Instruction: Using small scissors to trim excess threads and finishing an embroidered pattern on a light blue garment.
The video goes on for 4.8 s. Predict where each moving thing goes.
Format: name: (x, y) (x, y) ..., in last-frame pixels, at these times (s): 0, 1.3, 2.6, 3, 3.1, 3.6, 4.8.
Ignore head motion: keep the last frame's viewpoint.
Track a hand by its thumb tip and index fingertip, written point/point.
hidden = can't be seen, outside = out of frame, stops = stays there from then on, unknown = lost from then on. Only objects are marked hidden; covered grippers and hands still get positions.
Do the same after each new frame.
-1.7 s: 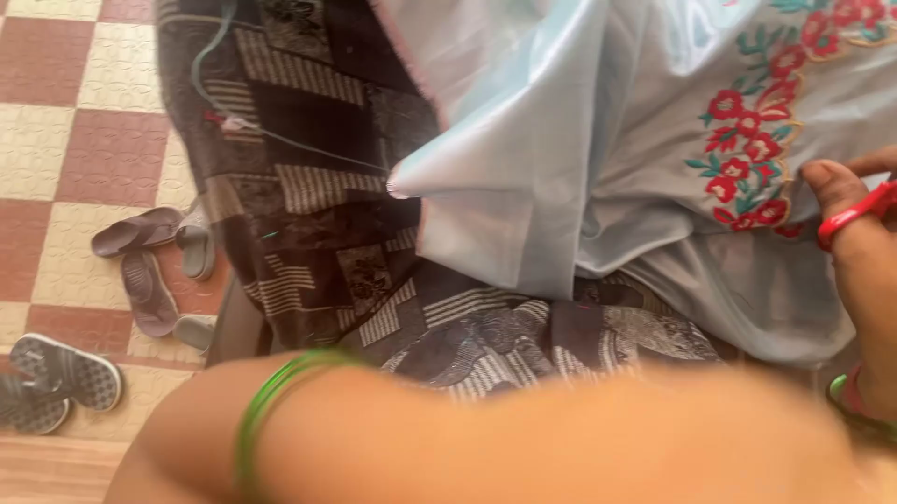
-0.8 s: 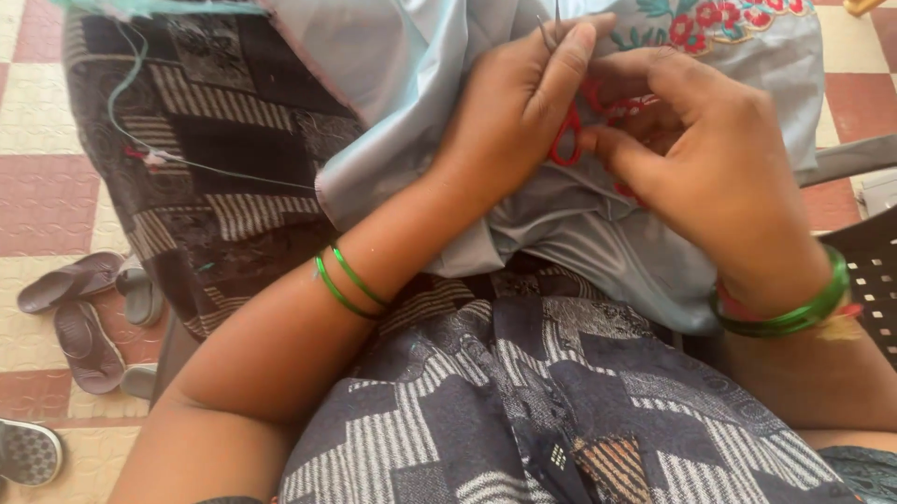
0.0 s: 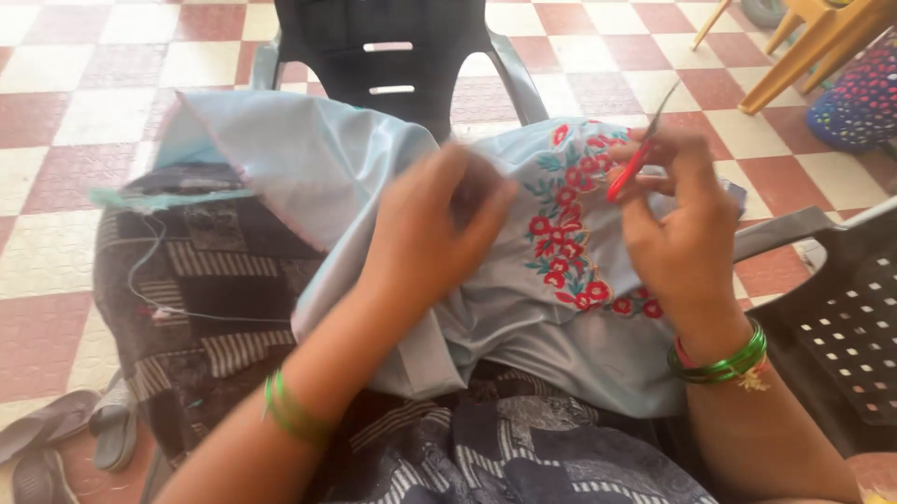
small red-handled scissors: (645, 143) (575, 177) (541, 179) (533, 209) (534, 206) (537, 245) (378, 148)
light blue embroidered garment: (498, 252) (493, 210) hidden (479, 229) (482, 232) (430, 229) (357, 206)
left hand: (513, 192)/(485, 186) (534, 107)/(544, 94) unknown
right hand: (628, 180)/(638, 141) (589, 200)/(576, 162) (570, 203)/(560, 166) (557, 237)/(547, 197) (554, 239)/(543, 195) (546, 262)/(528, 221) (386, 167)/(374, 121)

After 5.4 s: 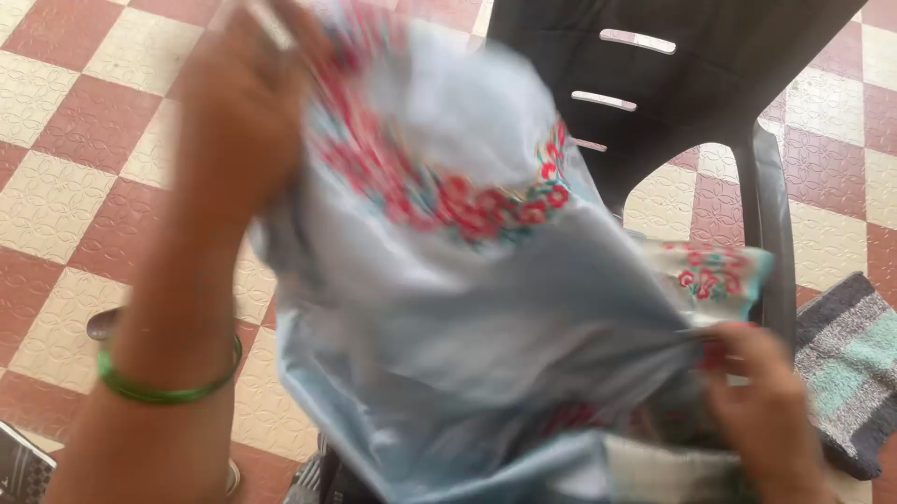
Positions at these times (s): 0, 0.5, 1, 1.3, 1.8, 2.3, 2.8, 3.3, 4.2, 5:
small red-handled scissors: (712, 344) (772, 317) (536, 296) (535, 277) (533, 281) (544, 284) (537, 286) (563, 295) (550, 287) (545, 288)
light blue embroidered garment: (484, 280) (525, 335) (518, 340) (526, 325) stops
left hand: (299, 66)/(300, 81) (440, 270)/(458, 264) (483, 301)/(495, 241) (489, 291)/(518, 237) (489, 298)/(521, 240) (494, 291)/(518, 231) (501, 297)/(525, 250) (494, 290)/(523, 242) (484, 292)/(520, 240) (484, 293)/(522, 240)
right hand: (716, 367)/(717, 338) (748, 337)/(767, 315) (562, 318)/(564, 300) (558, 297)/(561, 283) (559, 302)/(558, 284) (565, 310)/(565, 282) (555, 311)/(553, 282) (575, 325)/(574, 293) (575, 314)/(568, 283) (571, 313)/(565, 284)

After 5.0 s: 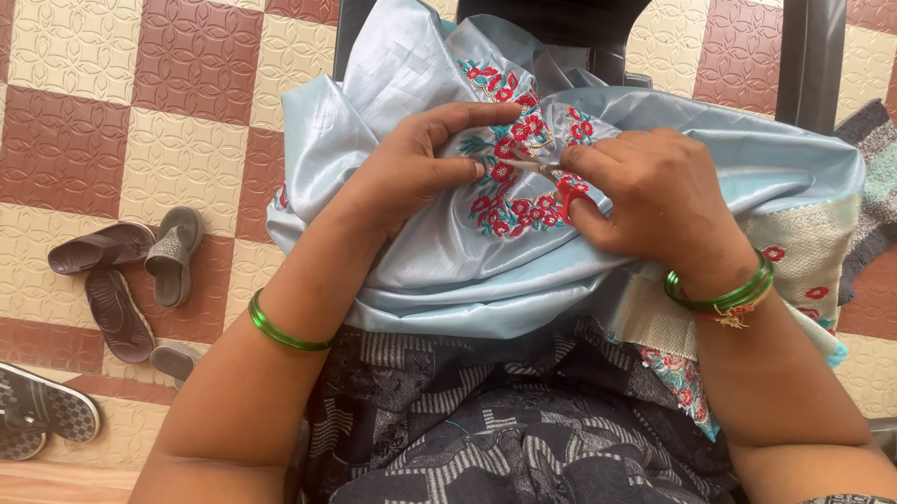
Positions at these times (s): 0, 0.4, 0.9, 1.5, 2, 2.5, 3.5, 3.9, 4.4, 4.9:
small red-handled scissors: (547, 169) (542, 183) (587, 161) (548, 176) (544, 167) (542, 168) (530, 193) (533, 185) (541, 172) (546, 166)
left hand: (476, 180)/(518, 113) (480, 181)/(517, 117) (480, 180)/(515, 117) (482, 180)/(514, 119) (479, 180)/(512, 119) (479, 177)/(510, 119) (473, 150)/(491, 126) (470, 149)/(488, 120) (470, 153)/(490, 121) (468, 152)/(490, 132)
right hand: (576, 195)/(569, 161) (573, 213)/(566, 179) (600, 183)/(592, 156) (574, 203)/(565, 171) (572, 190)/(560, 167) (569, 183)/(562, 159) (559, 222)/(553, 187) (559, 213)/(557, 182) (563, 202)/(556, 168) (572, 195)/(561, 173)

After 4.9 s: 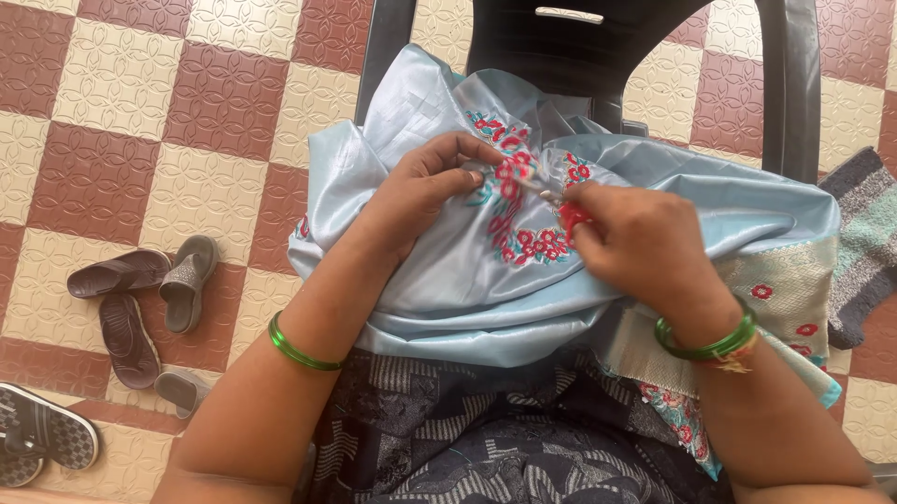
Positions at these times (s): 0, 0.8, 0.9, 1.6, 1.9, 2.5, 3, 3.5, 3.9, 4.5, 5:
small red-handled scissors: (551, 197) (530, 217) (538, 208) (531, 216) (563, 188) (533, 212) (544, 211) (576, 187) (531, 218) (544, 202) (527, 217)
left hand: (478, 183)/(498, 165) (501, 216)/(516, 157) (501, 214)/(517, 154) (502, 205)/(507, 146) stops
right hand: (575, 225)/(565, 204) (545, 250)/(551, 226) (554, 240)/(556, 220) (540, 252)/(550, 227) (559, 225)/(575, 211) (539, 245)/(548, 227) (556, 239)/(567, 222) (568, 225)/(578, 212) (544, 255)/(551, 229) (548, 233)/(564, 217) (537, 254)/(547, 223)

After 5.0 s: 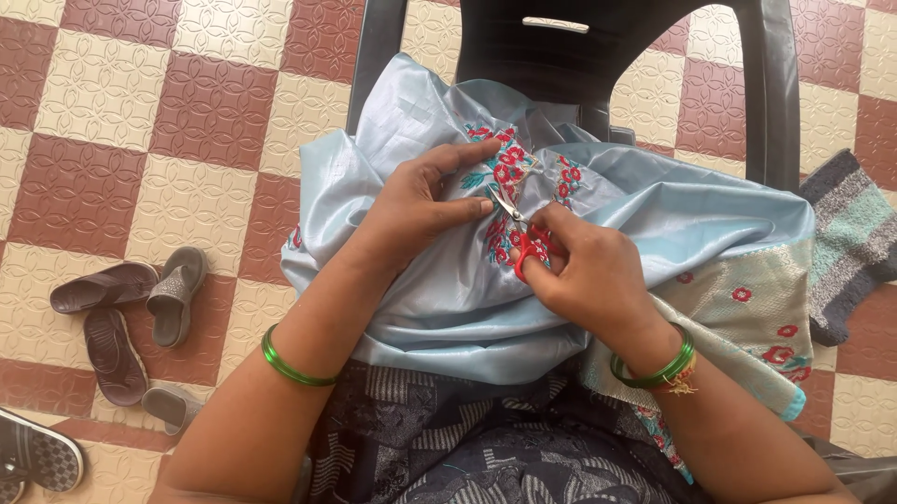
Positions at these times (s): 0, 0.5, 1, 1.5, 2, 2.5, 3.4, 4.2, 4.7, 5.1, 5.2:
small red-handled scissors: (517, 218) (646, 154) (644, 141) (531, 189) (528, 208) (519, 212) (531, 211) (543, 207) (547, 201) (533, 209) (545, 205)
left hand: (488, 210)/(498, 143) (489, 209)/(500, 143) (466, 203)/(490, 139) (490, 201)/(498, 178) (472, 216)/(503, 170) (477, 222)/(507, 179) (484, 224)/(510, 183) (479, 219)/(514, 166) (468, 216)/(507, 161) (469, 212)/(506, 159) (471, 209)/(504, 155)
right hand: (528, 255)/(537, 224) (609, 181)/(615, 155) (627, 154)/(649, 121) (551, 219)/(552, 183) (558, 235)/(551, 207) (551, 232)/(546, 217) (557, 229)/(557, 218) (564, 239)/(564, 208) (567, 231)/(552, 205) (557, 231)/(545, 205) (563, 230)/(553, 203)

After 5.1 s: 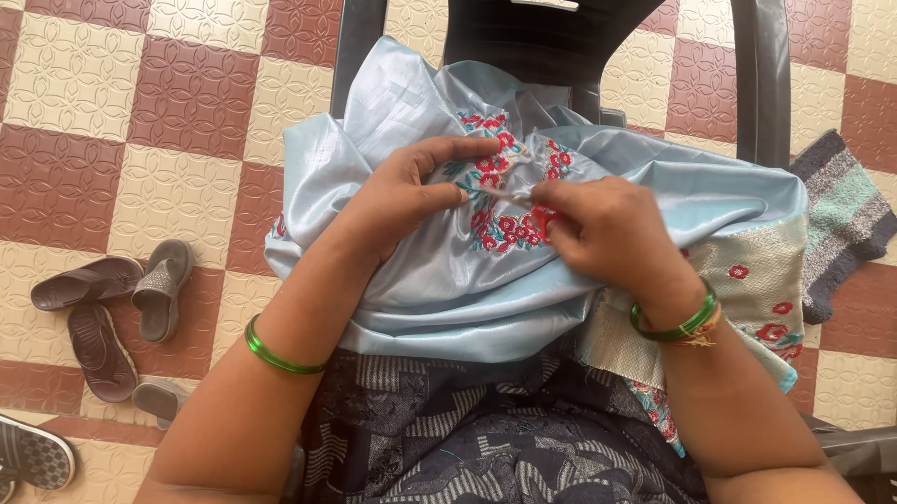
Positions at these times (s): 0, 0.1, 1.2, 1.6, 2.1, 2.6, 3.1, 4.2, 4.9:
small red-handled scissors: (524, 199) (536, 194) (516, 196) (521, 212) (518, 205) (508, 208) (507, 208) (537, 197) (514, 209)
left hand: (459, 202)/(496, 148) (461, 199)/(494, 144) (480, 209)/(497, 135) (462, 204)/(496, 139) (467, 203)/(493, 137) (466, 201)/(491, 134) (464, 198)/(488, 131) (473, 206)/(490, 132) (472, 206)/(489, 133)
right hand: (549, 220)/(536, 194) (555, 219)/(544, 192) (541, 218)/(538, 193) (538, 248)/(536, 214) (546, 229)/(533, 207) (532, 235)/(525, 209) (526, 237)/(524, 211) (557, 227)/(546, 202) (533, 241)/(529, 212)

